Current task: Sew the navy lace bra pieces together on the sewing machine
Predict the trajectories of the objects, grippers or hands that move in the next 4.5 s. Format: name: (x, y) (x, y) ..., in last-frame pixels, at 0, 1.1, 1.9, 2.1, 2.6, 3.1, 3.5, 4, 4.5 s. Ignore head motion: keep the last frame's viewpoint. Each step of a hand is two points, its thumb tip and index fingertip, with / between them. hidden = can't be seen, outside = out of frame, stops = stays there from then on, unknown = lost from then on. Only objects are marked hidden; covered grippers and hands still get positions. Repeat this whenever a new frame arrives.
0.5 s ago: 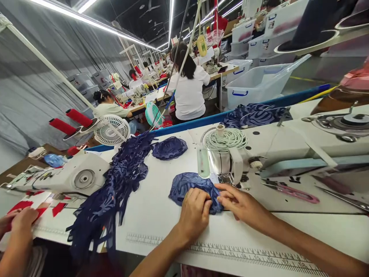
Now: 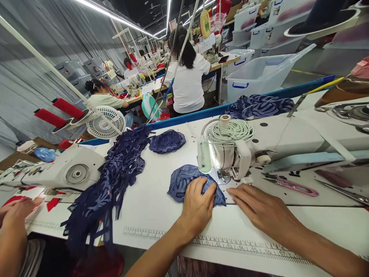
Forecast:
navy lace bra cup piece: (193, 185) (183, 191) (183, 191) (183, 191) (183, 191) (183, 191) (183, 190) (208, 221) (204, 215)
navy lace bra cup piece: (167, 142) (166, 140) (230, 272) outside outside outside outside outside outside
left hand: (209, 194)/(216, 184) (180, 142)/(176, 139) (213, 233)/(216, 238) (220, 237)/(229, 237) (235, 274)/(240, 261) (234, 275)/(241, 262) (204, 206)/(203, 199) (199, 204)/(201, 210) (205, 209)/(202, 212)
right hand: (237, 198)/(227, 192) (230, 196)/(224, 192) (230, 236)/(219, 217) (239, 234)/(237, 238) (253, 242)/(252, 252) (256, 251)/(244, 253) (251, 243)/(248, 242) (225, 236)/(219, 237) (217, 238)/(210, 239)

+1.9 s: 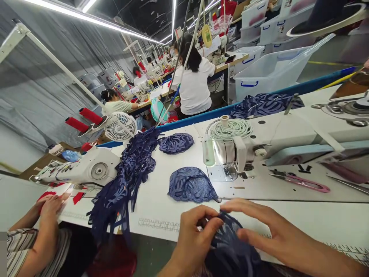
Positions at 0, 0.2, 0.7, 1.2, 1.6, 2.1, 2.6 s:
navy lace bra cup piece: (191, 185) (191, 185) (191, 185) (191, 185) (191, 185) (213, 209) (209, 202)
navy lace bra cup piece: (232, 248) (248, 260) (259, 271) (260, 269) (251, 260) (230, 256) (220, 259)
left hand: (219, 221)/(221, 225) (225, 224)/(233, 225) (237, 253)/(243, 244) (237, 255)/(245, 246) (211, 200)/(210, 194) (205, 196)/(208, 202) (210, 197)/(208, 201)
right hand: (235, 225)/(225, 208) (243, 222)/(240, 226) (256, 230)/(254, 236) (259, 238)/(246, 237) (255, 231)/(252, 230) (228, 222)/(224, 224) (220, 220)/(214, 220)

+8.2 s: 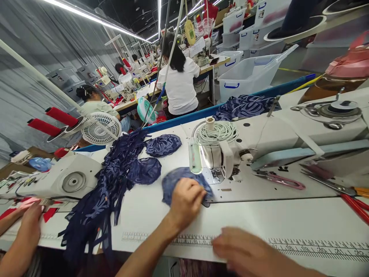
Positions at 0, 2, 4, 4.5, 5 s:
navy lace bra cup piece: (183, 185) (188, 172) (188, 174) stops
left hand: (198, 187)/(200, 189) (201, 185)/(209, 181) (204, 191)/(211, 193) (205, 181)/(210, 188) (207, 185)/(214, 191)

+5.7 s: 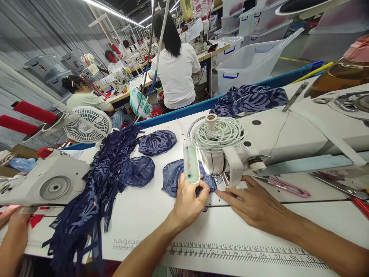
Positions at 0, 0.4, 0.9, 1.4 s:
left hand: (206, 186)/(208, 192) (209, 185)/(212, 191) (209, 186)/(212, 189) (204, 184)/(211, 185)

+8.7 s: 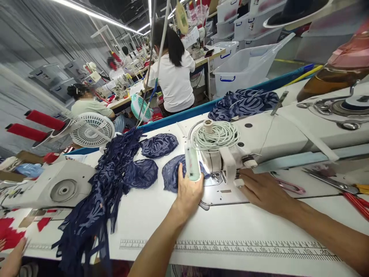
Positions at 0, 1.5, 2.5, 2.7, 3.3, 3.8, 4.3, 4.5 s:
navy lace bra cup piece: (180, 172) (185, 209) (166, 237) (168, 236) (176, 241) (170, 248) (163, 266) outside
navy lace bra cup piece: (141, 173) (141, 173) (141, 173) (141, 173) (141, 173) (141, 173) (181, 226) (203, 230)
navy lace bra cup piece: (159, 145) (159, 145) (156, 147) (153, 148) (148, 156) (158, 149) stops
left hand: (195, 179)/(202, 179) (193, 211)/(198, 213) (160, 224)/(162, 229) (162, 223)/(164, 229) (172, 228)/(175, 232) (168, 240)/(171, 243) (163, 229)/(165, 233) (189, 229)/(193, 235)
right hand: (240, 178)/(235, 181) (200, 208)/(205, 215) (162, 145)/(167, 140) (154, 144)/(158, 140) (141, 150)/(144, 147) (161, 165)/(148, 162) (163, 216)/(169, 218) (193, 217)/(194, 217)

